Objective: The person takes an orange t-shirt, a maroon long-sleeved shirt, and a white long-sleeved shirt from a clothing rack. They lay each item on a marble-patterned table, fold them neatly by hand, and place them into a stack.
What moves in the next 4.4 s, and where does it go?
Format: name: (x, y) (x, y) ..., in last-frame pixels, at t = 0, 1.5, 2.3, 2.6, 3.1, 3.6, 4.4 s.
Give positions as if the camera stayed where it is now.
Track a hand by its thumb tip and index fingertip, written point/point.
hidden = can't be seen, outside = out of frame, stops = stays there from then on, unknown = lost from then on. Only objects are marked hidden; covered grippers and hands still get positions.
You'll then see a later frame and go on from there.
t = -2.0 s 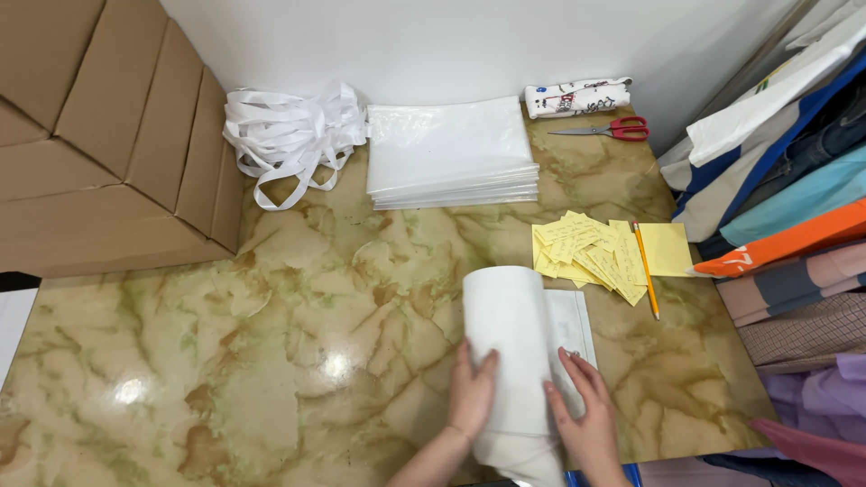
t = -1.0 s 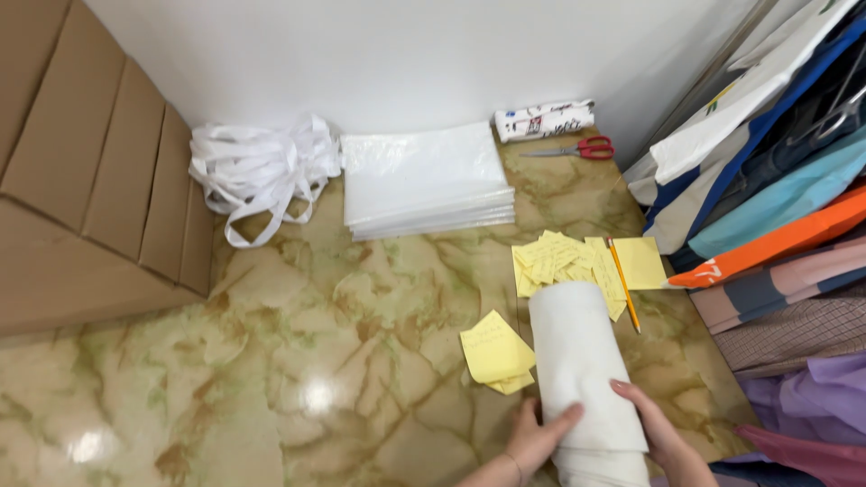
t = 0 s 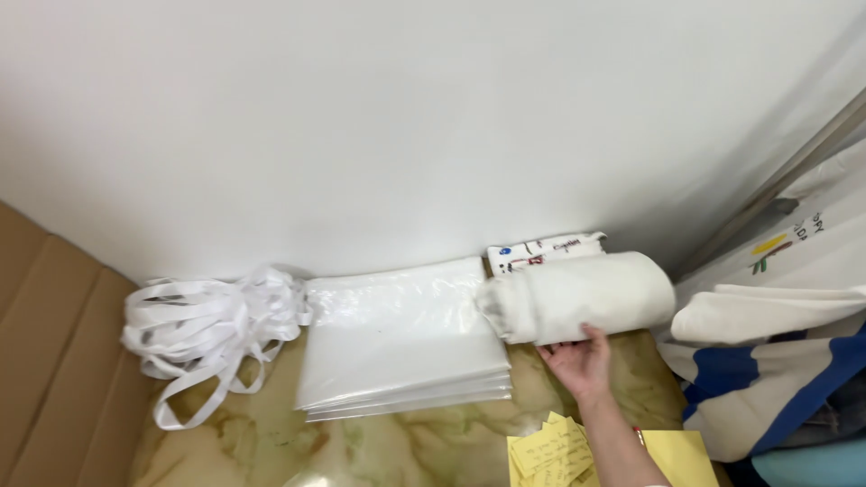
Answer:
rolled white garment: (579, 298) (571, 346) stops
left hand: (472, 459)/(476, 451) outside unknown
right hand: (583, 326)/(570, 312) outside unknown

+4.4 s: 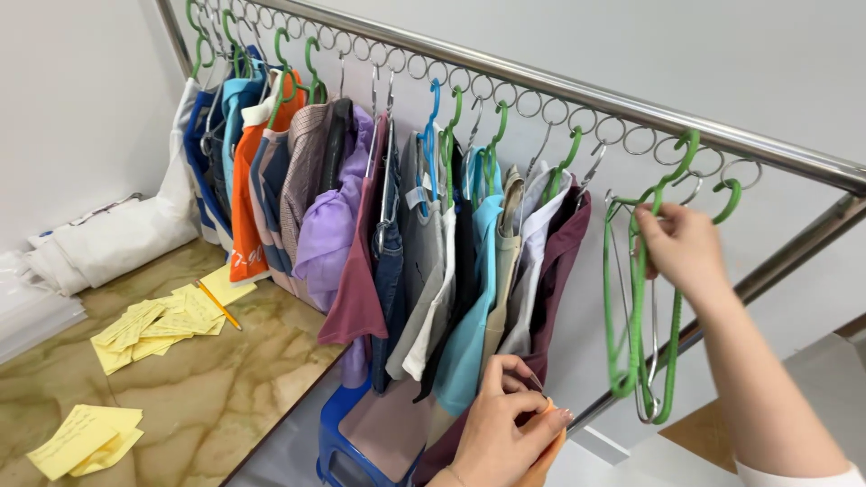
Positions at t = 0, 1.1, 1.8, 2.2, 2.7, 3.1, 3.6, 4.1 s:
orange LOEWE t-shirt: (544, 446) outside outside outside outside outside outside outside
left hand: (566, 413)/(550, 425) outside outside outside outside outside unknown
right hand: (640, 212)/(631, 225) outside outside outside outside outside outside (176, 267)/(183, 279)

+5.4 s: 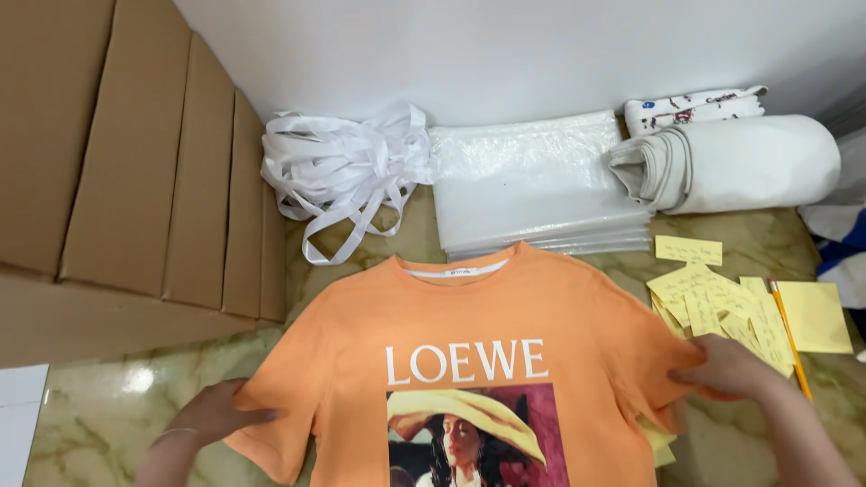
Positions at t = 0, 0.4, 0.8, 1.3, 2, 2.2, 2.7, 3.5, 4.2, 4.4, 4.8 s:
orange LOEWE t-shirt: (471, 386) (474, 410) (476, 416) (480, 420) (478, 398) (476, 403) (480, 451) (483, 477) outside outside outside
left hand: (280, 414)/(265, 391) (236, 415)/(241, 418) (342, 363)/(338, 372) (390, 380)/(397, 378) (333, 303)/(331, 306) (316, 312)/(308, 313) (330, 377)/(318, 348) (354, 443)/(334, 438) outside outside/(342, 434) outside/(309, 480)
right hand: (671, 375)/(686, 373) (720, 345)/(723, 361) (691, 380)/(721, 394) (633, 352)/(662, 363) (591, 280)/(594, 276) (626, 289)/(624, 277) (625, 356)/(616, 321) (624, 414)/(628, 407) outside/(632, 480) (617, 469)/(622, 425) (612, 471)/(614, 457)

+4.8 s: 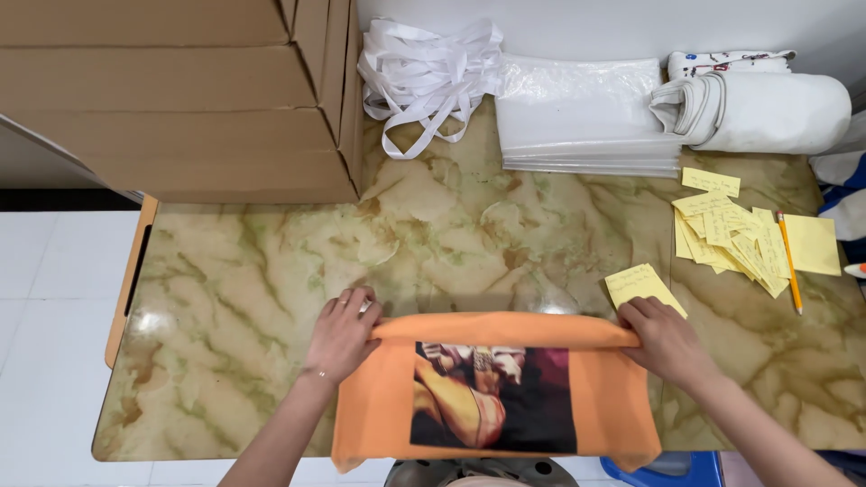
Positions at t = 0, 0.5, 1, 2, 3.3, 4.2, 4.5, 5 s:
orange LOEWE t-shirt: (495, 379) (476, 402) (467, 402) (467, 396) (461, 363) (461, 375) (435, 405) (512, 350)
left hand: (373, 339)/(375, 316) (352, 385)/(348, 364) (326, 360)/(327, 347) (349, 417)/(331, 409) (387, 366)/(375, 340) (352, 447)/(327, 449) (353, 439)/(318, 446) (538, 292)/(528, 290)
right hand: (625, 344)/(629, 329) (595, 367)/(596, 359) (585, 351)/(589, 327) (603, 334)/(584, 305) (548, 328)/(534, 296) (484, 364)/(471, 342) (468, 377)/(436, 382) (476, 371)/(461, 377)

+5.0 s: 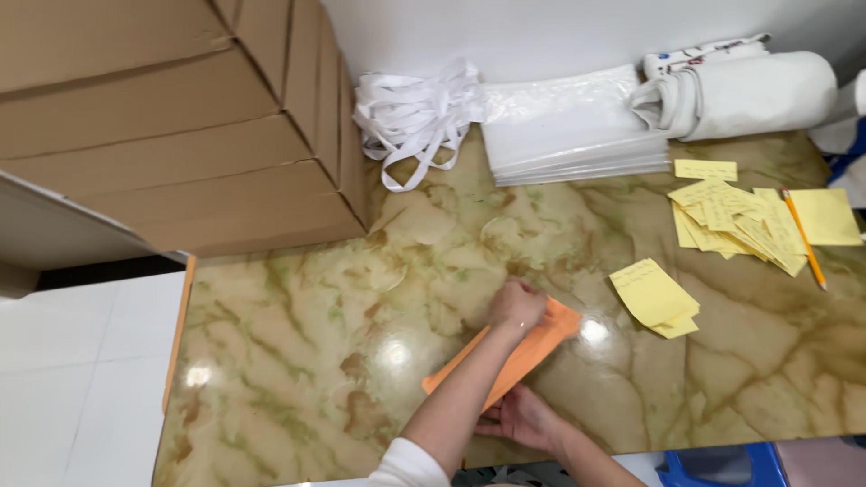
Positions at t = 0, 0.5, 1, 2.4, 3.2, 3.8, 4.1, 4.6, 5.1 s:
orange LOEWE t-shirt: (521, 352) (508, 337) (490, 355) (709, 52) (726, 37) stops
left hand: (541, 294)/(533, 293) (488, 377)/(452, 342) (445, 385)/(404, 372) (653, 65)/(629, 69) (644, 242)/(646, 234) (789, 370)/(790, 354) outside outside unknown
right hand: (493, 379)/(479, 386) (537, 308)/(546, 302) (521, 309)/(543, 301) (753, 66)/(781, 44) (855, 299)/(850, 280) outside unknown

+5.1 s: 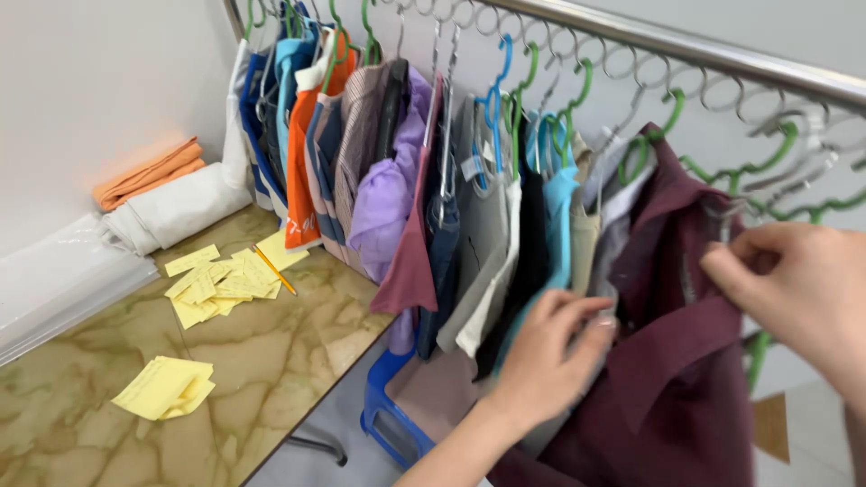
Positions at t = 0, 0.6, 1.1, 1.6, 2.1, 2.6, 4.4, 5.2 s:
maroon long-sleeved shirt: (670, 358) (567, 439) outside outside (515, 463) (522, 412) (475, 454) (465, 460)
silver metal hanger: (731, 216) (583, 441) outside outside (830, 374) (718, 233) (736, 252) (643, 396)
left hand: (608, 324)/(612, 303) outside outside outside (557, 452)/(525, 475) (540, 404)/(532, 417) outside outside
right hand: (716, 251)/(736, 281) (579, 393)/(605, 406) (570, 443)/(594, 460) (669, 392)/(737, 431) (780, 312)/outside (710, 197)/(728, 221) (729, 202)/(734, 223) (630, 340)/(628, 371)

